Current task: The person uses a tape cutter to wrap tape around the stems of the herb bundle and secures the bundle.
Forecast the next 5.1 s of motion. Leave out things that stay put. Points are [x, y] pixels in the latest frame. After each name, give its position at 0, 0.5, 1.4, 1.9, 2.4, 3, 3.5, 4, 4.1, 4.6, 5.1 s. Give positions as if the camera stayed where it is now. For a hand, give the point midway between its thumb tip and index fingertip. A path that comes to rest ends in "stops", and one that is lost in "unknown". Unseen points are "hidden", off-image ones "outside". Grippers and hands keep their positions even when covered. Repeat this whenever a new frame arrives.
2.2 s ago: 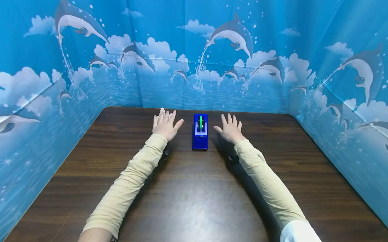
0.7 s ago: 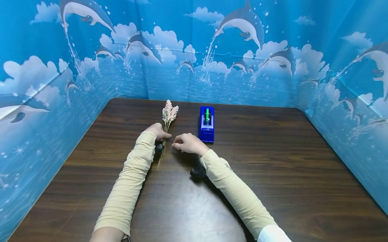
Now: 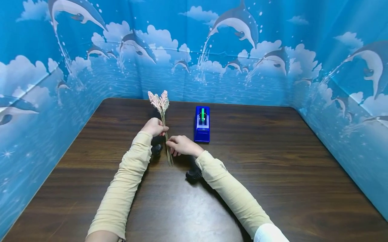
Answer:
pink and green herb bundle: [163, 120] [153, 98] [148, 114] [157, 124] [158, 125] [168, 133] [171, 135] [172, 135] [172, 135] [175, 136] [176, 137]
left hand: [161, 130] [161, 113] [177, 116] [184, 124] [187, 128] [195, 135] [195, 137] [197, 137] [198, 137] stops
right hand: [163, 145] [166, 132] [185, 124] [193, 127] [197, 130] [207, 135] [205, 126] [201, 125] [201, 124] [201, 124] [202, 128]

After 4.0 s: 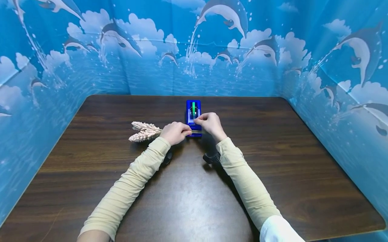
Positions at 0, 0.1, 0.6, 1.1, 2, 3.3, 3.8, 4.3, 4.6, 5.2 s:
strip of clear tape: [194, 118] [194, 116] [195, 117] [195, 119] [198, 127] [195, 125] stops
right hand: [191, 120] [191, 119] [192, 119] [193, 123] [195, 136] [194, 127] stops

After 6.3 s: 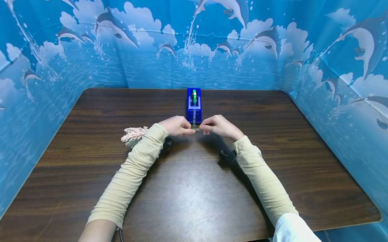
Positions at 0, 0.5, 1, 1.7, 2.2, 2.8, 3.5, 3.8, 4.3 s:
pink and green herb bundle: [155, 134] [154, 132] [155, 133] [155, 130] [156, 134] [158, 124] [156, 131] [157, 127] [158, 125]

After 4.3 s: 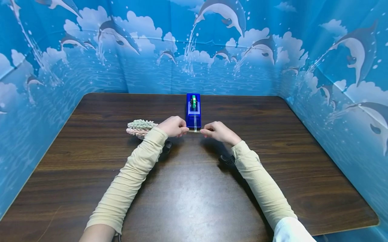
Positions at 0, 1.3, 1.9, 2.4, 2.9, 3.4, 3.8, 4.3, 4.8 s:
right hand: [199, 134] [199, 132] [199, 131] [200, 130] [199, 129] [201, 129] stops

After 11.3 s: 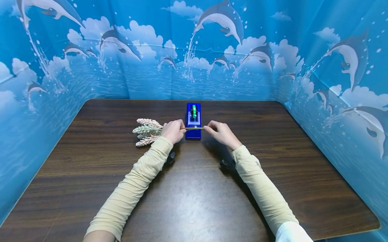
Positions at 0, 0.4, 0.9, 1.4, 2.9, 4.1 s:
right hand: [202, 129] [202, 130] [201, 129] [200, 130] [199, 136] [199, 136]

